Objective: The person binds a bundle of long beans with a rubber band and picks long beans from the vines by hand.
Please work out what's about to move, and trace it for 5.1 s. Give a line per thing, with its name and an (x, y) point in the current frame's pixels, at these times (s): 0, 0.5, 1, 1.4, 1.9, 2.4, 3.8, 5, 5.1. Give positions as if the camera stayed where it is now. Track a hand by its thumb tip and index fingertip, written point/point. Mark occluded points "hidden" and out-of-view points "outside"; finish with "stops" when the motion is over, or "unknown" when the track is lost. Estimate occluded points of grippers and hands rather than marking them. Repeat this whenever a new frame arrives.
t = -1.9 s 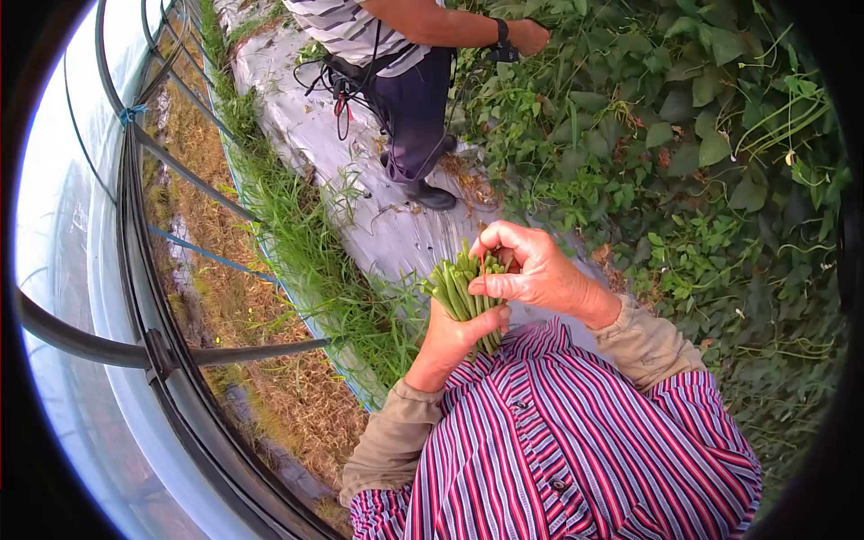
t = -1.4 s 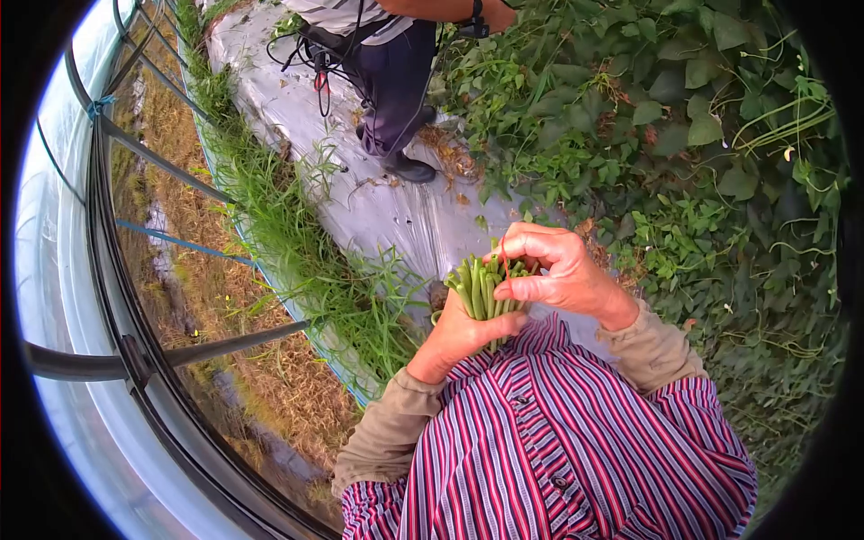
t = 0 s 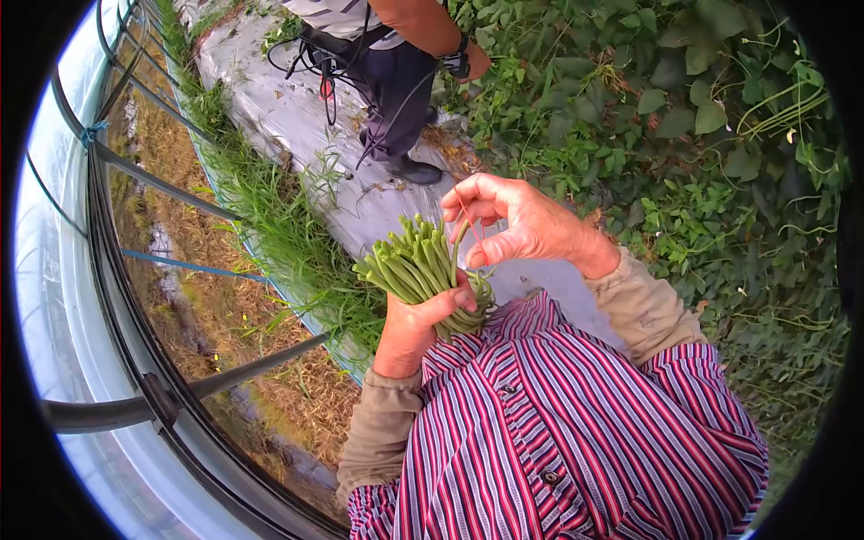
large bundle of long beans: (423, 274) (387, 297) (394, 306) (298, 237) (274, 104) (242, 10) outside outside outside
red rubber band: (470, 225) (380, 256) hidden hidden hidden outside hidden outside outside
left hand: (464, 295)/(458, 271) (429, 323)/(422, 290) (431, 309)/(428, 283) (302, 220)/(306, 215) (283, 96)/(287, 96) outside/(260, 3) outside outside outside
right hand: (472, 262)/(449, 200) (398, 317)/(364, 249) (373, 302)/(351, 284) (321, 192)/(345, 214) (280, 67)/(282, 90) outside outside outside outside

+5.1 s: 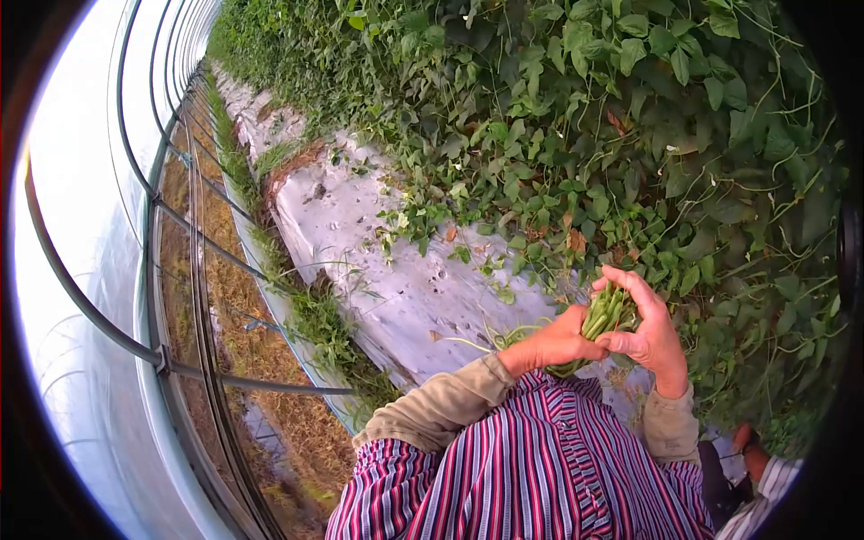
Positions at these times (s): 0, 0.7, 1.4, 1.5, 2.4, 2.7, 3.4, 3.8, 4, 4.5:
large bundle of long beans: (606, 313) (633, 331) (480, 229) (334, 126) hidden hidden hidden hidden hidden hidden
red rubber band: (617, 300) (631, 334) (437, 188) (239, 123) hidden hidden hidden hidden hidden hidden
left hand: (604, 355)/(612, 330) (620, 359)/(621, 324) (469, 204)/(471, 208) (270, 120)/(275, 127) (539, 290)/(557, 298) (602, 311)/(625, 336) (722, 347)/(723, 358) (801, 342)/(798, 342) unknown
right hand: (602, 346)/(609, 269) (643, 306)/(642, 300) (645, 303)/(646, 297) (626, 311)/(627, 305) (549, 301)/(556, 287) (581, 328)/(591, 311) (689, 427)/(681, 425) (674, 453)/(667, 453) (679, 461)/(673, 460) (665, 461)/(659, 457)

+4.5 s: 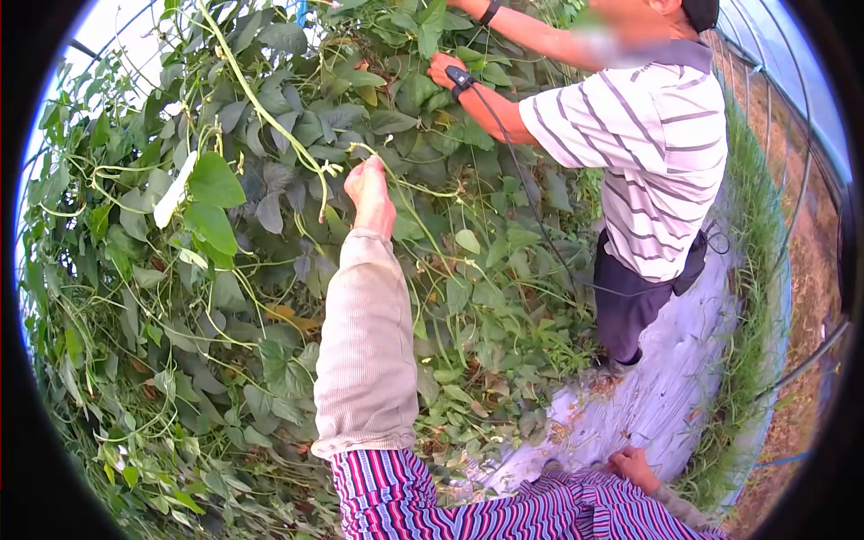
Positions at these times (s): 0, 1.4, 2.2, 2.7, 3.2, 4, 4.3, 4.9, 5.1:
small handful of long beans: (257, 101) (316, 101) (308, 167) (342, 161) (347, 175) (473, 273) (688, 316) (735, 306) (750, 301)
left hand: (372, 154)/(371, 156) outside (206, 17)/(211, 19) (233, 50)/(246, 46) (264, 56)/(274, 54) (529, 170)/(546, 165) (660, 319)/(667, 318) (698, 330)/(698, 333) (712, 331)/(714, 336)
right hand: (616, 457)/(611, 463) (608, 428)/(606, 433) (620, 451)/(614, 446) (615, 444)/(611, 442) (608, 438)/(607, 441) (622, 379)/(616, 385) (668, 346)/(657, 331) (714, 355)/(709, 362) (731, 347)/(725, 354)

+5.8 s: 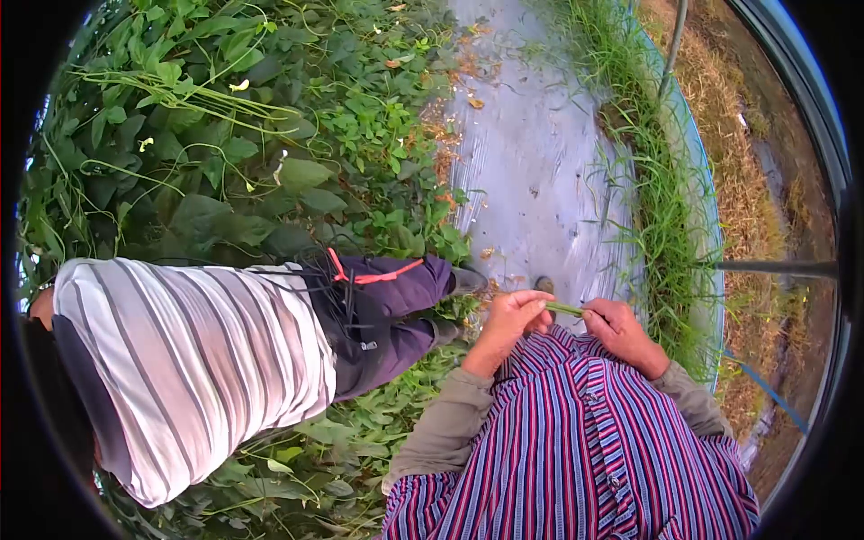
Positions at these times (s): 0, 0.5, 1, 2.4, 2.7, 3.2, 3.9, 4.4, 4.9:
small handful of long beans: (564, 309) (554, 214) hidden (442, 36) (446, 26) (445, 30) (455, 38) (457, 46) (463, 29)
long bean pods: (203, 97) (203, 97) (203, 97) (203, 97) (203, 97) (203, 97) (204, 62) (202, 58) (210, 50)
left hand: (543, 301)/(553, 299) (550, 213)/(550, 208) (549, 118)/(547, 111) (383, 4)/(380, 2) outside (121, 70)/(123, 68) (133, 26)/(141, 21) (135, 23)/(144, 20) (145, 19)/(150, 15)
right hand: (587, 314)/(584, 314) (561, 212)/(559, 214) (561, 115)/(558, 122) (444, 33)/(451, 39) (450, 24)/(455, 29) (449, 27)/(454, 33) (461, 36)/(465, 42) (462, 45)/(464, 52) (466, 28)/(468, 36)

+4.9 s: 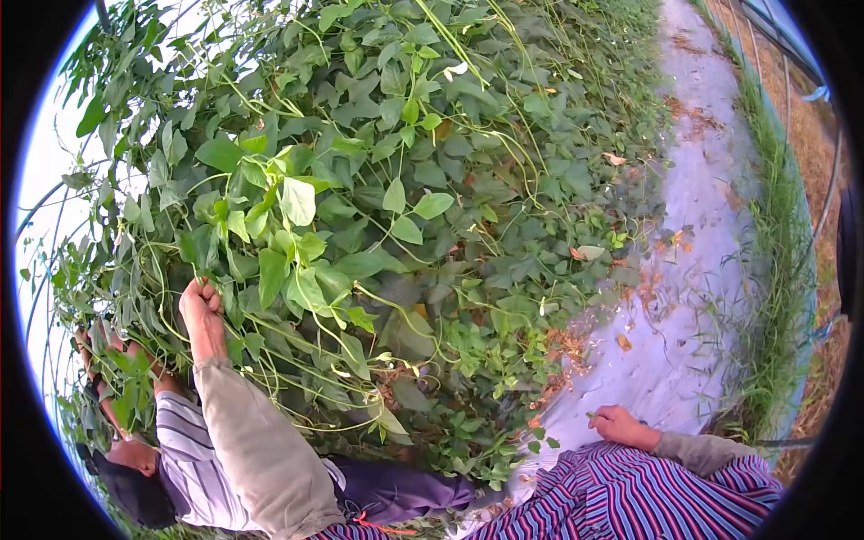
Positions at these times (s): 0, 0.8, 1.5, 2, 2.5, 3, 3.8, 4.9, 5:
small handful of long beans: (593, 416) (556, 382) (522, 407) (533, 390) (577, 387) (608, 375) (590, 377) (520, 410) (527, 410)
long bean pods: (290, 337) (424, 368) (467, 395) (466, 422) (506, 432) hidden hidden hidden hidden
left hand: (199, 277)/(202, 280) (494, 394)/(488, 373) (508, 406)/(507, 390) (523, 413)/(517, 399) (572, 413)/(572, 409) (611, 396)/(613, 395) (592, 413)/(584, 413) (529, 431)/(541, 432) (536, 428)/(549, 429)
right hand: (593, 422)/(590, 427) (547, 381)/(546, 386) (511, 419)/(511, 406) (526, 396)/(531, 400) (567, 393)/(572, 399) (604, 380)/(602, 393) (580, 374)/(581, 388) (501, 387)/(496, 396) (504, 387)/(498, 397)

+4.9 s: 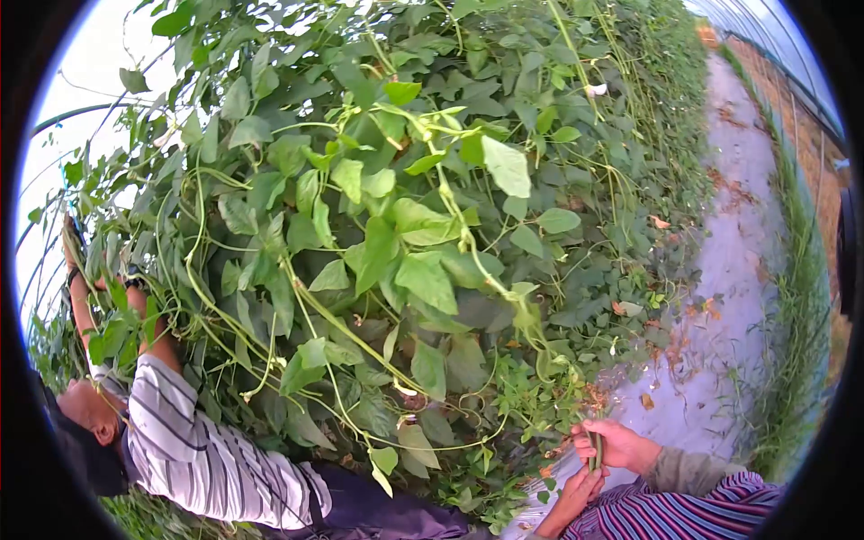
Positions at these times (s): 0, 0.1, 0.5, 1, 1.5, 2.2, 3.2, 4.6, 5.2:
small handful of long beans: (595, 450) (602, 449) (669, 372) (705, 327) (688, 311) (642, 316) (650, 248) (668, 256) (664, 263)
single long bean: hidden hidden hidden (459, 52) (459, 52) (437, 72) (513, 130) (655, 289) (652, 293)
left hand: (597, 472)/(607, 474) (604, 469)/(615, 470) (660, 408)/(656, 413) (591, 128)/(584, 120) (377, 75)/(381, 75) (363, 71)/(369, 72) (579, 166)/(595, 144) (653, 258)/(641, 258) (655, 255)/(644, 247)
right hand: (584, 423)/(576, 433) (588, 424)/(579, 434) (657, 354)/(662, 375) (692, 320)/(696, 331) (677, 302)/(681, 311) (631, 299)/(634, 308) (635, 244)/(641, 249) (660, 270)/(653, 264) (660, 270)/(662, 276)

